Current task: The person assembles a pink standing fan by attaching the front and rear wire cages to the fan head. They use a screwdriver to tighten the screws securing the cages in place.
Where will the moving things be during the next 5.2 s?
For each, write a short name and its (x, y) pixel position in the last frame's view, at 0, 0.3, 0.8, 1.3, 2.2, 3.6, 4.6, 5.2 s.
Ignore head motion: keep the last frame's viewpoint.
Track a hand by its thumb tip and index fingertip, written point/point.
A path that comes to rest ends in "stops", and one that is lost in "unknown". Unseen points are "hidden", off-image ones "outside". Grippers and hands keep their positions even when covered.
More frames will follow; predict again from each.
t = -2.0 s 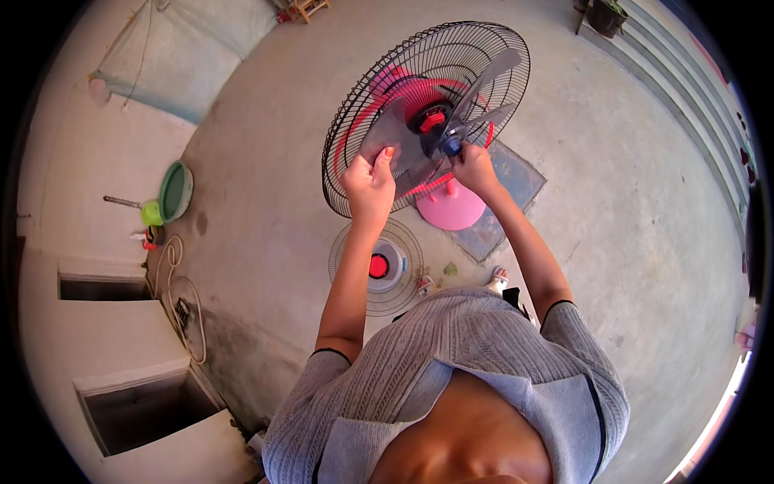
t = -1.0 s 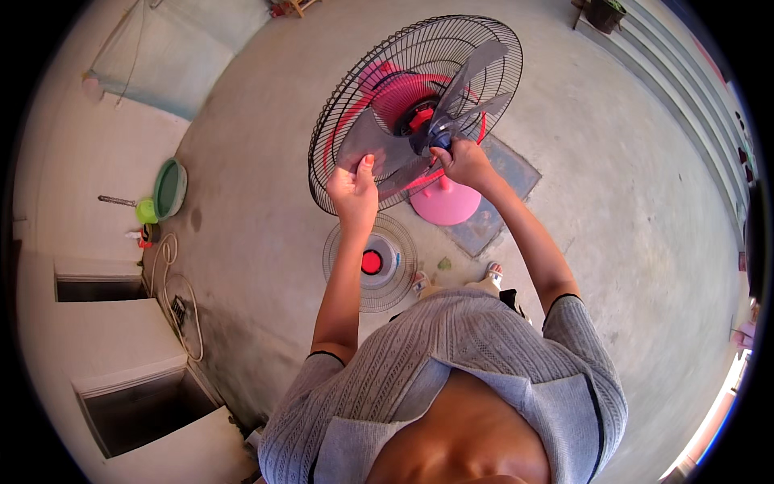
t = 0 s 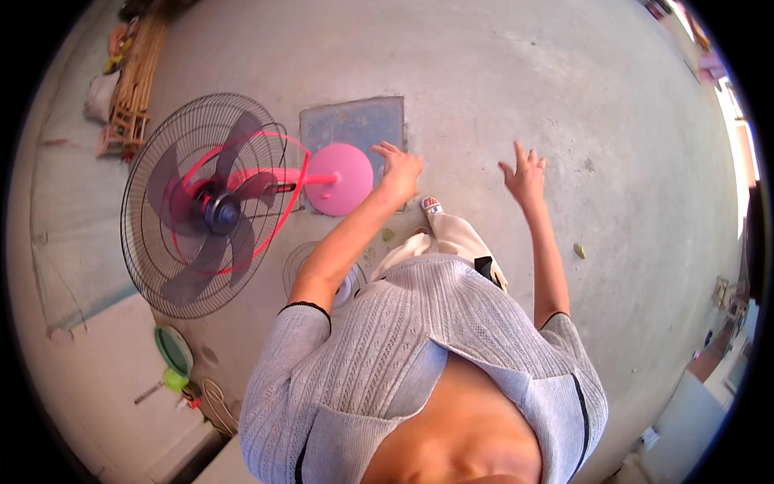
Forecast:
left hand: (422, 175)/(422, 158) (433, 238)/(428, 229) (543, 228)/(539, 224) (555, 236)/(557, 233) (657, 293)/(655, 290) (707, 297)/(706, 296) (724, 318)/(723, 317) (724, 322)/(723, 321)
right hand: (510, 161)/(519, 147) (491, 335)/(490, 341) (525, 342)/(523, 340) (602, 348)/(600, 344) (616, 379)/(615, 378) (692, 354)/(691, 353) (701, 359)/(700, 358) (720, 353)/(719, 352)

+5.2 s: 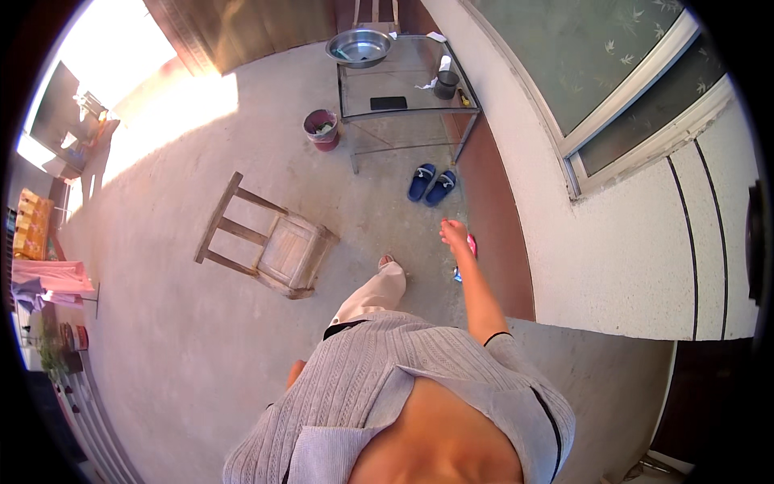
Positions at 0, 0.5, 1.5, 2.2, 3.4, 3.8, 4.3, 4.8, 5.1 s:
screwdriver with black and yellow handle: (464, 98) (464, 98) (469, 121) (357, 206) outside outside outside outside outside
left hand: (307, 362)/(306, 360) (317, 243)/(320, 243) (394, 284)/(393, 290) (454, 338)/(456, 337) (387, 417)/(388, 415) outside outside outside outside
right hand: (441, 219)/(439, 224) (475, 134)/(476, 140) (469, 130)/(472, 135) (367, 211)/(369, 210) outside outside outside outside outside

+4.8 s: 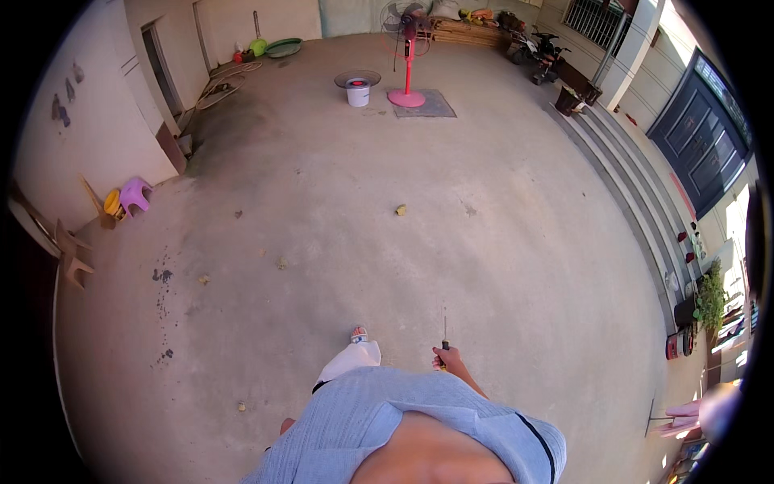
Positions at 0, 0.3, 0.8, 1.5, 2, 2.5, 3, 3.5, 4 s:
black wire front cage with red center: (358, 80) (358, 80) (358, 80) (358, 80) (358, 80) (358, 80) (355, 87) (354, 70) (358, 40)
screwdriver with black and yellow handle: (445, 342) (453, 308) (447, 188) (432, 142) (427, 103) (415, 85) (404, 86) (393, 84) (367, 50)
left hand: (300, 421)/(296, 424) (299, 287)/(298, 289) (318, 232)/(318, 235) (332, 130)/(332, 132) (346, 107)/(345, 112) (347, 95)/(346, 105) (346, 107)/(346, 110) (348, 83)/(347, 85) (343, 54)/(344, 56)
right hand: (432, 350)/(435, 354) (445, 315)/(446, 321) (436, 192)/(438, 196) (423, 145)/(426, 148) (420, 105)/(422, 106) (409, 87)/(412, 89) (399, 86)/(401, 88) (388, 84)/(391, 85) (369, 53)/(367, 46)

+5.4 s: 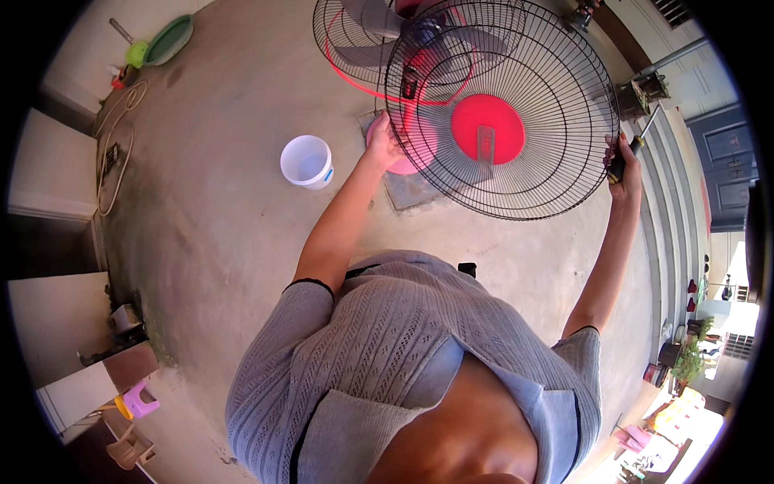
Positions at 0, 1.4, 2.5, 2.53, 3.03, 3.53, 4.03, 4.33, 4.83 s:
black wire front cage with red center: (493, 119) (381, 64) (410, 164) (414, 164) (448, 116) (420, 60) (396, 53) (395, 55) (386, 48)
screwdriver with black and yellow handle: (635, 143) outside (458, 150) (459, 153) (530, 70) outside outside outside outside
left hand: (383, 110)/(406, 117) (366, 107)/(392, 96) (336, 242)/(339, 244) (337, 243)/(340, 245) (368, 171)/(380, 177) (380, 97)/(398, 91) (367, 100)/(380, 85) stops
right hand: (620, 135)/(615, 136) outside (453, 163)/(461, 163) (454, 166)/(462, 165) (509, 83)/(516, 93) outside outside outside (505, 4)/outside

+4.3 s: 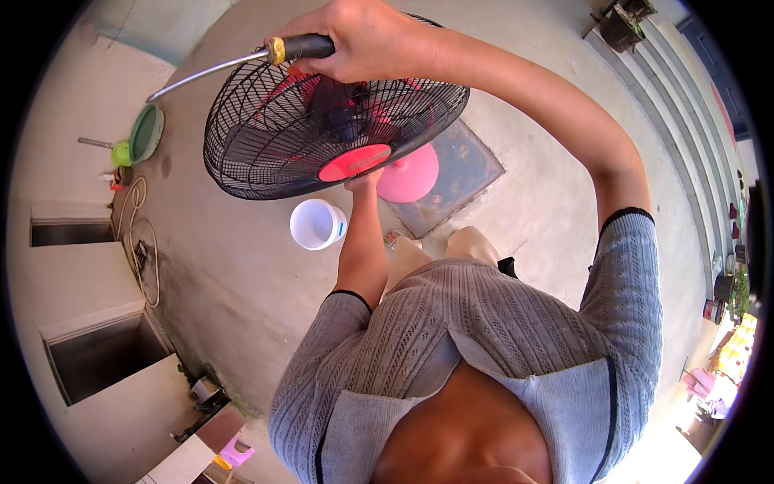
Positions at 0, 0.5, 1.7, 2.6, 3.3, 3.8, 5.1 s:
black wire front cage with red center: (341, 131) (334, 120) (345, 118) (337, 113) (320, 143) (309, 161) (363, 108)
screwdriver with black and yellow handle: (277, 51) (446, 18) (472, 28) (468, 30) (461, 125) (433, 154) outside
pink plastic cage retaining ring: (339, 103) (339, 103) (339, 103) (339, 103) (330, 130) (325, 139) (324, 67)
right hand: (308, 64)/(305, 48) (426, 39)/(430, 1) (446, 37)/(442, 22) (443, 39)/(443, 17) (445, 134)/(448, 125) (422, 134)/(423, 131) outside

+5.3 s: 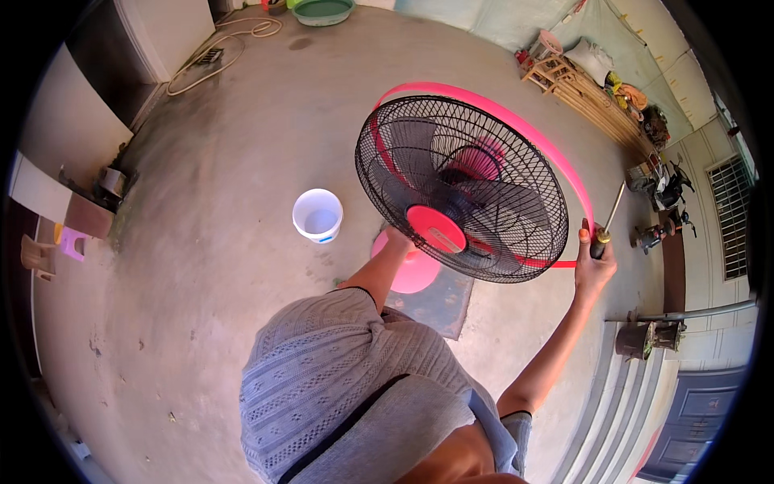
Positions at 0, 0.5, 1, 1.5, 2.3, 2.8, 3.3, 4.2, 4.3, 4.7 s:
black wire front cage with red center: (451, 202) (447, 204) (429, 197) (420, 188) (440, 209) (449, 215) (412, 197) (425, 208) (432, 210) (453, 207)
screwdriver with black and yellow handle: (603, 235) (585, 249) (572, 264) (559, 277) (558, 297) (463, 301) (421, 277) (550, 339) (544, 314) (570, 274)
pink plastic cage retaining ring: (481, 173) (475, 179) (483, 186) (481, 187) (471, 190) (471, 197) (435, 187) (453, 199) (461, 200) (478, 192)
left hand: (393, 217)/(409, 208) (392, 216)/(408, 209) (389, 209)/(408, 210) (382, 206)/(404, 208) (389, 216)/(408, 214) (394, 215)/(413, 209) (402, 205)/(423, 209) (391, 203)/(414, 204) (391, 206)/(412, 207) (397, 212)/(418, 211)
right hand: (580, 227)/(590, 225) (566, 244)/(568, 239) (554, 254)/(558, 246) (547, 270)/(553, 259) (548, 289)/(555, 280) (473, 280)/(470, 276) (449, 262)/(440, 251) (536, 314)/(554, 308) (534, 294)/(561, 286) (549, 262)/(572, 251)

